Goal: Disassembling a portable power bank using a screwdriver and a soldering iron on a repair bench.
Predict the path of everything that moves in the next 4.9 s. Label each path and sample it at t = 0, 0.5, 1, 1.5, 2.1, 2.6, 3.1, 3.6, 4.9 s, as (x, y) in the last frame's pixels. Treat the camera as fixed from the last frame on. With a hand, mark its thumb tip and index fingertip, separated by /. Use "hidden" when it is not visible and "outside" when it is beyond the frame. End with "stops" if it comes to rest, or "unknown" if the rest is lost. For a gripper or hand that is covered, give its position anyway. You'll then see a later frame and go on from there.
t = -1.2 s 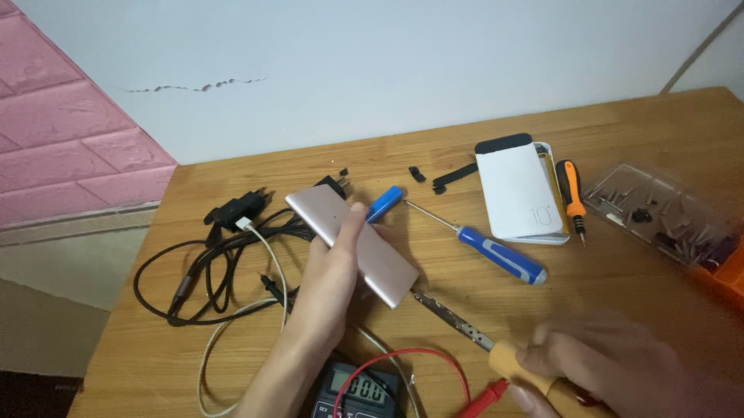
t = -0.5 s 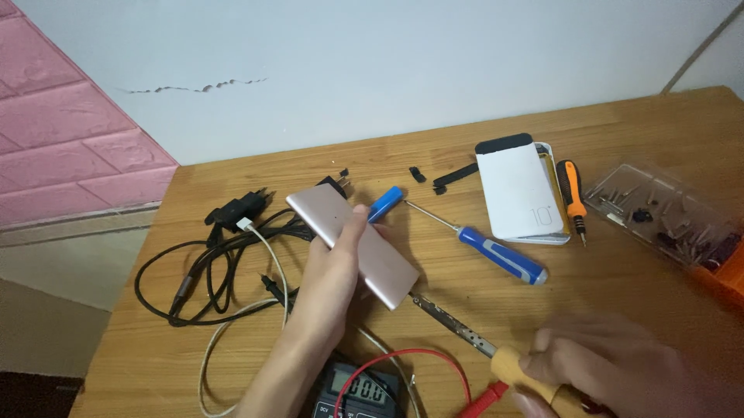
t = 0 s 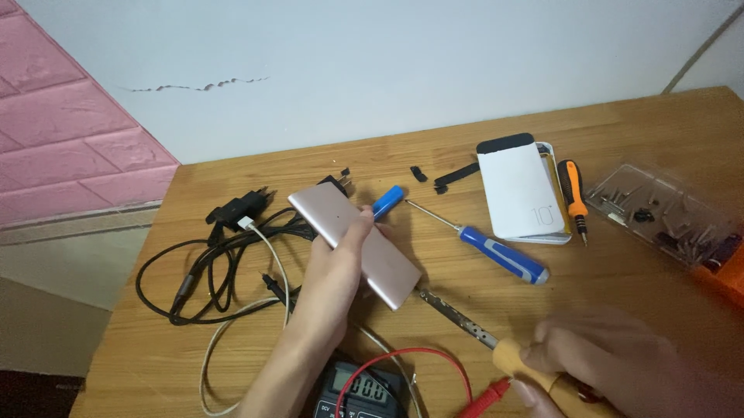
left hand: (368, 215)/(374, 225) (370, 217)/(362, 217) (370, 219)/(367, 219) (371, 218)/(359, 220) (372, 220)/(365, 217) (364, 207)/(354, 216) (363, 208)/(351, 226) (336, 203)/(370, 214) (331, 204)/(361, 213)
right hand: (518, 391)/(536, 376) (516, 389)/(527, 371) (518, 384)/(541, 378) (522, 383)/(539, 376) (517, 378)/(537, 370) (532, 375)/(539, 360) (518, 383)/(531, 365) (520, 383)/(534, 372) (514, 388)/(531, 376)

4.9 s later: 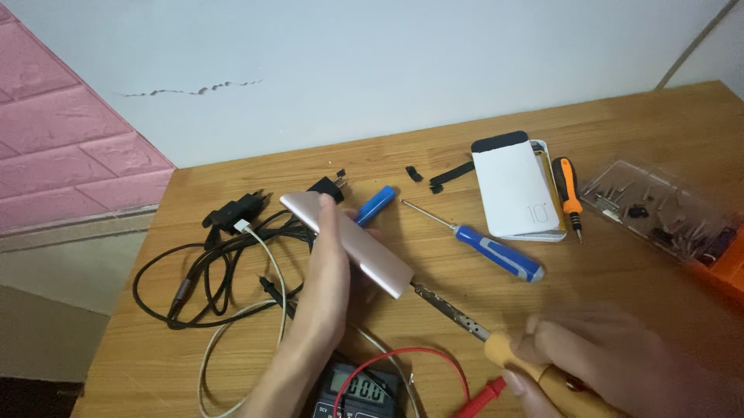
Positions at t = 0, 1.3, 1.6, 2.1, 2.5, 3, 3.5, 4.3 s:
left hand: (327, 204)/(358, 213) (367, 213)/(368, 219) (367, 214)/(371, 222) (367, 214)/(365, 218) stops
right hand: (512, 384)/(528, 372) (507, 392)/(531, 384) (503, 392)/(531, 383) (505, 390)/(536, 387) (504, 395)/(536, 391) (503, 397)/(532, 387) (500, 393)/(525, 386) (500, 389)/(524, 389)

